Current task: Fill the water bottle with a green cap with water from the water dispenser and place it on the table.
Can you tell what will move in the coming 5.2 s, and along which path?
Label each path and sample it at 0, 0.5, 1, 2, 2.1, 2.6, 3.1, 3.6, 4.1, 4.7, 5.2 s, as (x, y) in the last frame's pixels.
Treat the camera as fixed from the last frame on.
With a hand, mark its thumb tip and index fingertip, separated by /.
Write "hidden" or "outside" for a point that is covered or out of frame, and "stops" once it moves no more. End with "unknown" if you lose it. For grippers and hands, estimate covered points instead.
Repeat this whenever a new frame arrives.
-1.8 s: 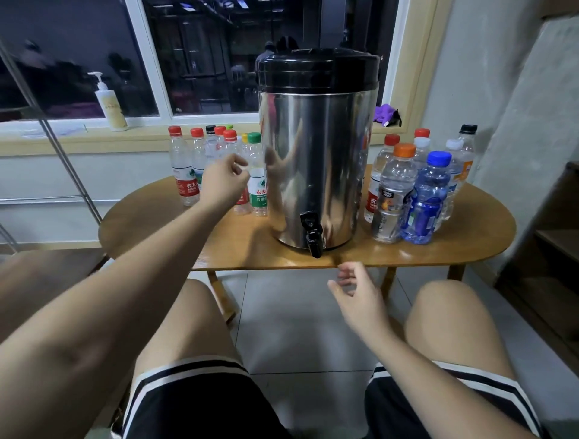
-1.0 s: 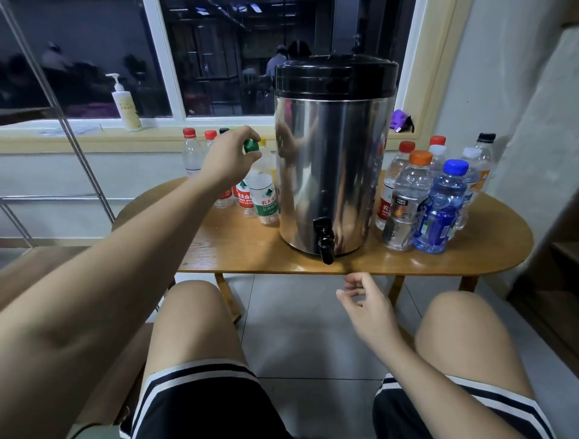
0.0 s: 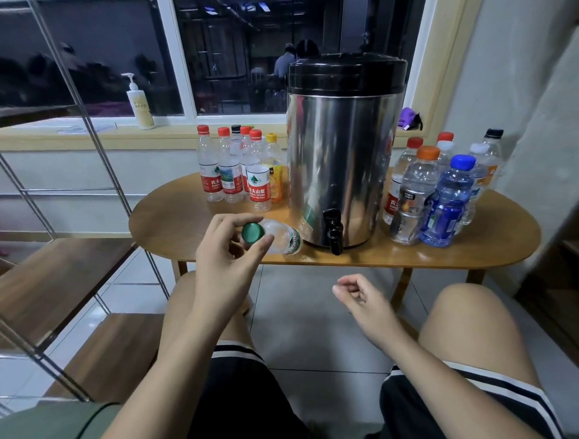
clear bottle with green label: (276, 238) (297, 271) (335, 316) (336, 317) (334, 316) (335, 305) (347, 310) (341, 344) (327, 368) (330, 370) (323, 359)
green bottle cap: (252, 233) (252, 240) (303, 285) (301, 299) (301, 297) (300, 345) (298, 388) (297, 426) (297, 426) (301, 410) (305, 398)
left hand: (268, 235)/(261, 222) (270, 243)/(265, 230) (304, 289)/(310, 275) (300, 283)/(291, 307) (302, 280)/(299, 302) (308, 283)/(307, 296) (304, 280)/(304, 289) (303, 321)/(301, 324) (290, 389)/(288, 389) (291, 433)/(305, 419) (297, 424)/(302, 411)
right hand: (336, 288)/(338, 286) (332, 298)/(343, 267) (324, 335)/(327, 301) (331, 336)/(333, 299) (327, 336)/(332, 302) (323, 318)/(340, 296) (334, 326)/(349, 299) (335, 366)/(336, 333) (323, 384)/(318, 355) (321, 384)/(322, 358) (314, 372)/(317, 348)

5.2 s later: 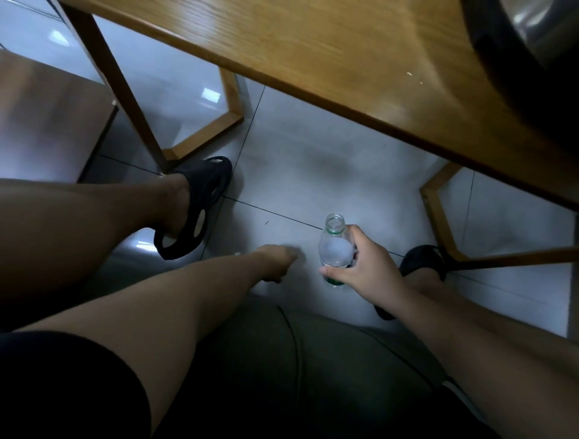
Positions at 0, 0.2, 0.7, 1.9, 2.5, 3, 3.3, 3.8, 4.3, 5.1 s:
clear bottle with green label: (336, 251) (338, 255) (410, 283) (486, 270) (460, 266) (456, 256) (450, 251) (451, 252) (448, 249) (445, 252)
left hand: (275, 277)/(284, 265) (289, 268)/(298, 256) (360, 228)/(350, 237) unknown
right hand: (320, 271)/(334, 239) (322, 274)/(336, 240) (378, 305)/(409, 256) (447, 300)/(491, 211) (422, 290)/(469, 221) (411, 283)/(463, 211) (413, 278)/(459, 211) (407, 284)/(456, 201) (406, 278)/(456, 208) (405, 279)/(454, 207)

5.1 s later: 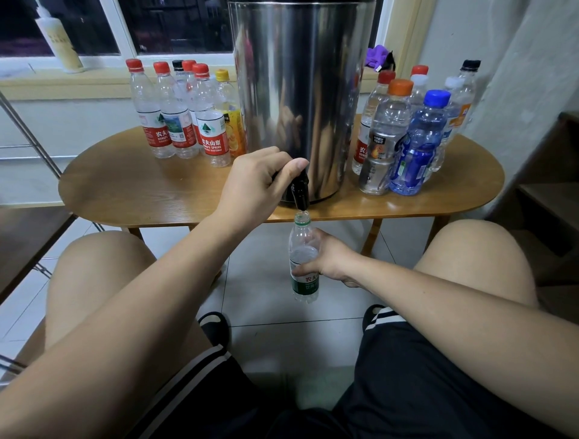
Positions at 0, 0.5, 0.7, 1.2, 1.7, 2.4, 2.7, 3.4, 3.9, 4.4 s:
left hand: (299, 157)/(288, 178) (307, 171)/(294, 175) (306, 173)/(290, 177) (305, 186)/(290, 178) stops

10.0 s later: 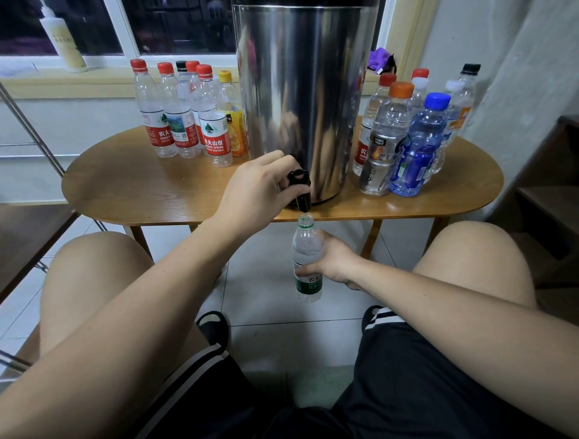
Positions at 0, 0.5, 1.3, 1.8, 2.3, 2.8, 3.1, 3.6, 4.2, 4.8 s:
clear bottle with green label: (308, 259) (307, 258) (308, 258) (308, 257) (308, 257) (303, 262) (297, 267) (296, 269) (296, 276) (295, 275)
green bottle cap: hidden hidden hidden hidden hidden hidden (270, 221) (287, 226) (282, 237) (280, 235)
left hand: (307, 186)/(292, 179) (306, 186)/(291, 180) (305, 187)/(291, 179) (304, 176)/(295, 170) (305, 174)/(298, 167) (247, 200)/(259, 208) (285, 231)/(273, 215) (300, 239)/(292, 219) (298, 249)/(292, 228) (298, 248)/(287, 234)
right hand: (293, 275)/(303, 243) (295, 274)/(303, 241) (294, 273)/(303, 242) (293, 272)/(303, 241) (296, 273)/(304, 242) (288, 279)/(296, 247) (283, 285)/(290, 249) (285, 287)/(291, 252) (285, 292)/(292, 257) (285, 291)/(292, 259)

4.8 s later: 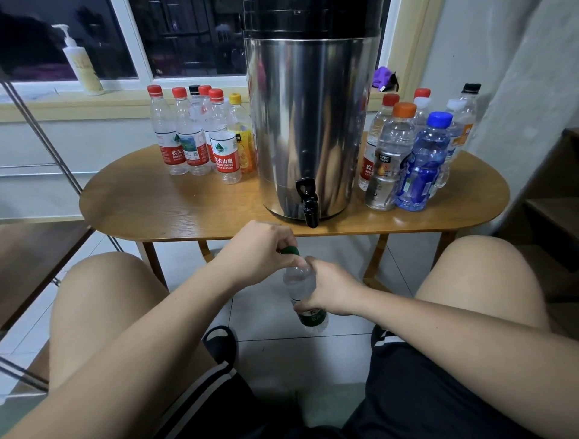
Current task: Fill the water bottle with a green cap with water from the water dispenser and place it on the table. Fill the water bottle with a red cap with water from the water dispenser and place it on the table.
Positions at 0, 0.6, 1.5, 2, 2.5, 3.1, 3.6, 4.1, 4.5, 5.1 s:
clear bottle with green label: (304, 291) (315, 279) (421, 174) (414, 169) (413, 162) stops
green bottle cap: (289, 252) (307, 234) (442, 119) (431, 115) (430, 111) stops
red-capped bottle with red and white label: (223, 139) (223, 139) (223, 139) (223, 139) (223, 139) (223, 139) (223, 139) (226, 141) (232, 176) (313, 272)
blue sports drink bottle: (425, 163) (425, 163) (445, 151) (437, 147) (429, 145) hidden hidden hidden hidden hidden
left hand: (307, 264)/(296, 250) (308, 249)/(305, 232) (300, 238)/(301, 230) (302, 239)/(303, 233) (297, 236)/(297, 230) (246, 164)/(242, 160) (236, 141)/(204, 140) (236, 147)/(212, 141) (243, 187)/(220, 175) (315, 288)/(302, 265)
right hand: (294, 307)/(301, 274) (305, 294)/(303, 255) (395, 186)/(432, 162) (387, 198)/(410, 177) (394, 192)/(431, 166) (336, 237)/(351, 223) (325, 249)/(337, 234) (325, 251)/(335, 236) (322, 244)/(334, 230) (305, 282)/(303, 254)

